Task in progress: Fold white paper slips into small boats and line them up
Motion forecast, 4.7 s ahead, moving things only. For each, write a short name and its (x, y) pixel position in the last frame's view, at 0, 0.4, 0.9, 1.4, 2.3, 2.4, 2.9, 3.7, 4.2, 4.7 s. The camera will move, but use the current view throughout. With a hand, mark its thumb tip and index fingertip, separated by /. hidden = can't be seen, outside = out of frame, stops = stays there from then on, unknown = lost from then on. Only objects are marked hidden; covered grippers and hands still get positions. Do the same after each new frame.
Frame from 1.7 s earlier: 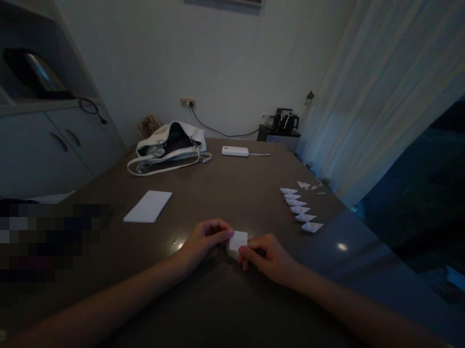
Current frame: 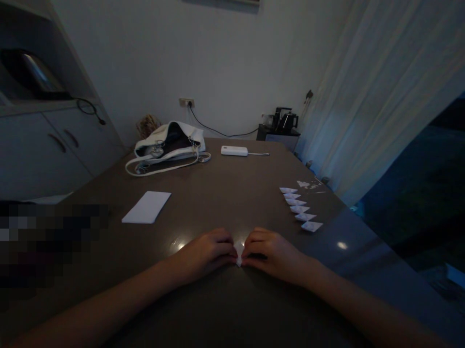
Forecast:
left hand: (234, 260)/(236, 261) (233, 256)/(233, 258) (230, 255)/(230, 255) (231, 254)/(231, 255) (231, 246)/(226, 248) (231, 246)/(226, 249) (230, 246)/(225, 247) (227, 243)/(233, 244) (237, 247)/(234, 243) (236, 246)/(233, 245)
right hand: (243, 263)/(244, 262) (247, 256)/(246, 256) (247, 254)/(247, 251) (248, 249)/(247, 250) (244, 243)/(248, 247) (244, 243)/(248, 247) (244, 242)/(248, 246) (247, 243)/(245, 243) (248, 241)/(245, 242) (248, 246)/(248, 241)

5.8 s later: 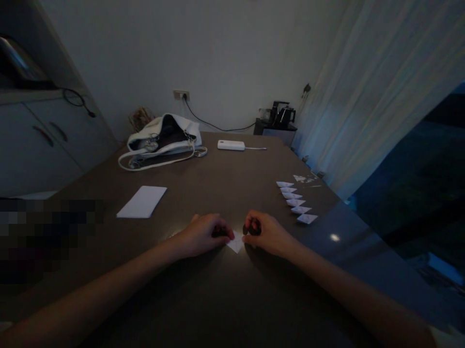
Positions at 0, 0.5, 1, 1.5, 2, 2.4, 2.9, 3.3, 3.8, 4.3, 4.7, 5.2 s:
right hand: (245, 240)/(246, 230) (248, 235)/(246, 234) (244, 241)/(240, 236) (244, 239)/(242, 239) (246, 241)/(246, 243) (243, 248)/(240, 247) (241, 247)/(239, 248) (241, 239)/(241, 239) stops

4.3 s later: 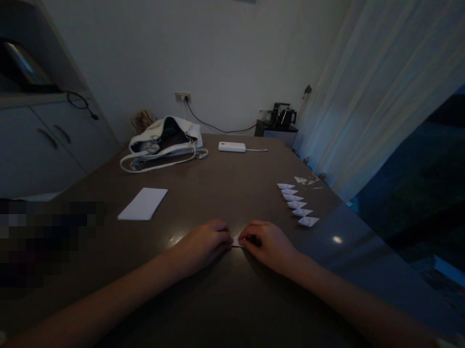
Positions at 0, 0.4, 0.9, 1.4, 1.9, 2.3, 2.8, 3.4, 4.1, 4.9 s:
left hand: (228, 244)/(230, 247) (229, 242)/(227, 243) (238, 240)/(241, 241) (236, 236)/(238, 241) (238, 237)/(237, 243) (239, 241)/(236, 248) (240, 239)/(236, 248) (226, 236)/(227, 245) (232, 236)/(228, 243) (236, 235)/(234, 238)
right hand: (242, 242)/(240, 243) (241, 247)/(239, 244) (239, 237)/(238, 242) (244, 229)/(239, 233) (242, 228)/(239, 234) (241, 234)/(241, 242) (241, 234)/(242, 243) (239, 235)/(240, 243) (244, 231)/(246, 245) (242, 233)/(240, 238)

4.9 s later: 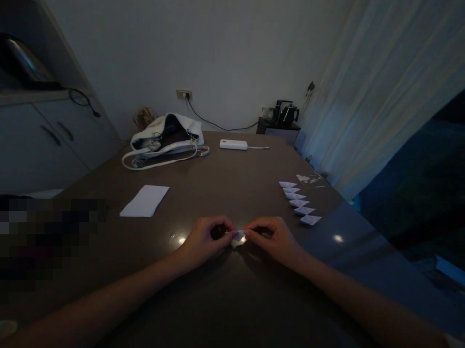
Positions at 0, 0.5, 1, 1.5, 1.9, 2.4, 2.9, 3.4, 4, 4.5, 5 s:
white folded paper slip: (238, 238) (239, 228) (240, 231) (240, 232) (238, 233) stops
left hand: (237, 232)/(236, 235) (235, 226)/(235, 229) (238, 235)/(238, 232) (240, 241)/(240, 234) (240, 241)/(241, 229) (240, 240)/(241, 231) (241, 236)/(240, 232) (238, 233)/(239, 227) (237, 234)/(240, 226) (239, 235)/(232, 230) (240, 236)/(234, 224)
right hand: (244, 231)/(241, 235) (242, 234)/(241, 235) (241, 236)/(243, 237) (241, 235)/(240, 231) (239, 236)/(240, 231) (239, 236)/(238, 230) (239, 236)/(239, 231) (241, 234)/(237, 229) (246, 232)/(238, 231) (244, 236)/(242, 233) (237, 240)/(243, 248)

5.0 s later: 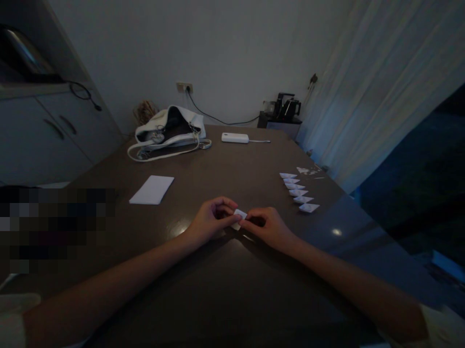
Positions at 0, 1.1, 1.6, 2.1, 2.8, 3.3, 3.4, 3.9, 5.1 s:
white folded paper slip: (239, 218) (242, 218) (241, 217) (238, 217) (240, 215) (242, 221) (243, 221) (240, 223) (242, 204)
left hand: (242, 218)/(237, 209) (243, 217)/(243, 217) (241, 215)/(240, 219) (238, 210)/(236, 214) (240, 212)/(239, 216) (241, 221)/(238, 226) (243, 221)/(240, 223) (242, 217)/(241, 219) (229, 201)/(228, 204)
right hand: (239, 223)/(245, 230) (240, 221)/(244, 230) (240, 220)/(246, 228) (238, 223)/(244, 229) (243, 217)/(246, 224) (244, 215)/(242, 215) (244, 215)/(243, 216) (244, 216)/(243, 217) (254, 201)/(255, 205)

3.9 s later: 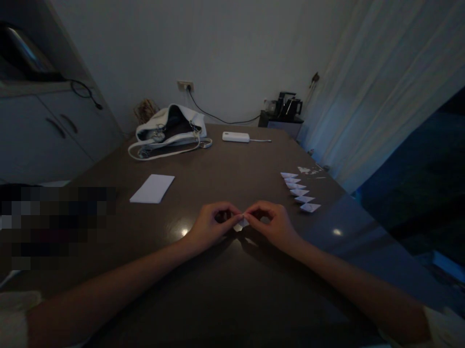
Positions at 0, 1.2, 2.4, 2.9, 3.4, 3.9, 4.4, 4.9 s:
white folded paper slip: (241, 222) (243, 204) (245, 214) (244, 217) (243, 215) (242, 216) (241, 217) (244, 213)
left hand: (243, 216)/(241, 219) (230, 201)/(229, 204) (242, 214)/(242, 209) (245, 215)/(244, 216) (242, 215)/(241, 218) (241, 214)/(240, 220) (240, 212)/(241, 214) (243, 217)/(244, 214)
right hand: (245, 216)/(244, 217) (255, 200)/(256, 205) (244, 214)/(243, 213) (242, 215)/(245, 218) (247, 212)/(249, 220) (249, 206)/(249, 221) (247, 209)/(244, 214) (246, 215)/(243, 207)

